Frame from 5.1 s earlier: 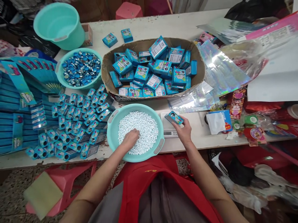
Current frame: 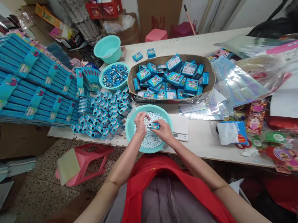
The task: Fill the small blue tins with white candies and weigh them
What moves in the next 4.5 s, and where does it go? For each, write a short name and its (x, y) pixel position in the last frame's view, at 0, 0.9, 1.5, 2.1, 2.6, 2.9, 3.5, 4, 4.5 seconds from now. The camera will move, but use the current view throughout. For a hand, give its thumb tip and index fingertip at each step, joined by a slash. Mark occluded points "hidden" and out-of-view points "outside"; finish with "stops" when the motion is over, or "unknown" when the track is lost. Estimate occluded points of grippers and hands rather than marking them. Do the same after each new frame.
small blue tin: (154, 126) (159, 124) (160, 124) (153, 126) (152, 125) (153, 124) (154, 124) (155, 124) (185, 121)
left hand: (145, 111)/(145, 114) (146, 113)/(147, 114) (150, 122)/(148, 124) (143, 110)/(142, 113) (143, 108)/(143, 113) (143, 107)/(144, 113) (146, 107)/(147, 114) (142, 108)/(144, 112) (159, 134)/(159, 125)
right hand: (151, 128)/(152, 123) (155, 126)/(158, 120) (157, 125)/(159, 120) (150, 128)/(152, 123) (150, 127)/(151, 122) (151, 127)/(152, 122) (152, 126)/(153, 121) (153, 127)/(156, 121) (183, 123)/(189, 120)

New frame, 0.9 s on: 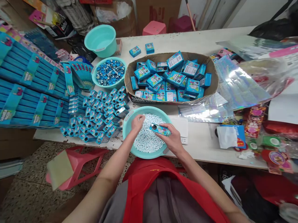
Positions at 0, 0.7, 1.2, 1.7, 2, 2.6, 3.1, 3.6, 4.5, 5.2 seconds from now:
small blue tin: (159, 129) (160, 129) (153, 131) (152, 130) (153, 129) (154, 129) (155, 130) (186, 125) (183, 126) (183, 126)
small blue tin: (176, 79) (176, 79) (176, 79) (176, 79) (176, 79) (176, 79) (176, 79) (176, 79) (178, 75) (159, 129)
left hand: (145, 116)/(145, 117) (149, 126)/(146, 128) (143, 115)/(141, 118) (143, 113)/(143, 117) (143, 112)/(144, 118) (146, 112)/(146, 118) (142, 112)/(143, 115) (158, 137)/(158, 128) (148, 126)/(147, 125) (144, 114)/(145, 118)
right hand: (155, 132)/(158, 125) (157, 130)/(159, 125) (150, 134)/(151, 128) (150, 132)/(151, 127) (151, 132)/(151, 126) (152, 131)/(152, 125) (153, 133)/(156, 127) (183, 127)/(190, 124) (179, 79)/(184, 76) (156, 132)/(159, 126)

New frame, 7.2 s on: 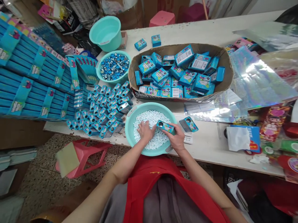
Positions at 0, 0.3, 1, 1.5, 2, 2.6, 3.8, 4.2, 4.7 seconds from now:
small blue tin: (165, 127) (166, 127) (156, 131) (158, 128) (159, 127) (160, 127) (216, 152) stops
left hand: (154, 126)/(149, 122) (154, 131)/(152, 130) (144, 113)/(145, 116) (147, 110)/(147, 116) (151, 109)/(151, 117) (144, 107)/(146, 116) (186, 118)/(188, 120) (187, 118)/(191, 119) (174, 112)/(176, 113)
right hand: (163, 130)/(168, 125) (163, 129)/(168, 124) (153, 132)/(157, 126) (154, 130)/(158, 124) (155, 130)/(158, 125) (157, 129)/(160, 124) (213, 154)/(218, 151) (215, 153)/(220, 150) (215, 152)/(221, 150)

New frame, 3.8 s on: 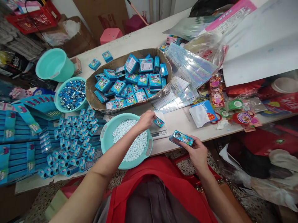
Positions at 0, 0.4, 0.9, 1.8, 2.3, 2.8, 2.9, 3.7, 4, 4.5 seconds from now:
small blue tin: (158, 122) (158, 122) (158, 122) (148, 118) (100, 173) (95, 163) (95, 160) (90, 164) stops
small blue tin: (182, 139) (185, 138) (186, 137) (184, 129) (182, 132) (182, 132) (182, 132) (156, 121) stops
left hand: (153, 119)/(155, 120) (153, 118)/(157, 117) (140, 118)/(142, 118) (145, 122)/(145, 116) (98, 173)/(93, 174) (102, 160)/(100, 159) (101, 159)/(100, 158) (122, 147)/(121, 144) (126, 143)/(126, 141) (128, 144)/(130, 142)
right hand: (181, 141)/(186, 136) (183, 140)/(188, 135) (185, 139)/(190, 134) (173, 129)/(173, 125) (160, 117)/(160, 119) (143, 130)/(144, 124) (157, 127)/(164, 118) (159, 120)/(162, 113) (178, 133)/(180, 130) (165, 130)/(170, 122)

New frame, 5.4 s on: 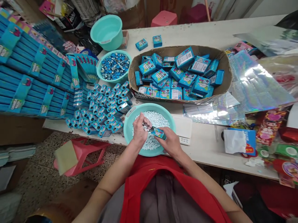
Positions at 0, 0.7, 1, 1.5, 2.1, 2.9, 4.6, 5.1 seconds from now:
small blue tin: (157, 133) (186, 131) (188, 128) (185, 126) (186, 127) (165, 124) hidden (114, 127)
left hand: (142, 112)/(145, 122) (149, 126)/(148, 123) (148, 131)/(148, 127) (147, 132)/(147, 130) (154, 129)/(155, 128) (154, 118)/(154, 117) unknown
right hand: (155, 136)/(156, 129) (185, 134)/(189, 128) (187, 129)/(191, 125) (198, 141)/(199, 139) (184, 130)/(191, 126) (165, 127)/(166, 122) (124, 129)/(114, 120) (115, 115)/(109, 112)

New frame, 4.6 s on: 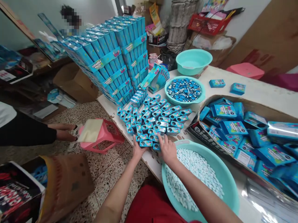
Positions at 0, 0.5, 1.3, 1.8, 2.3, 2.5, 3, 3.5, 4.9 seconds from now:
small blue tin: hidden hidden (216, 132) (240, 141) outside outside (225, 199) (196, 176) (202, 175)
bunch of small blue tins: (155, 127) (152, 122) (156, 118) stops
right hand: (162, 149)/(159, 134) (161, 130)/(156, 122) (212, 127)/(213, 124) (256, 143)/(252, 139) outside outside/(247, 220) (234, 211)/(231, 197) (198, 182)/(201, 174) (204, 180)/(208, 172)

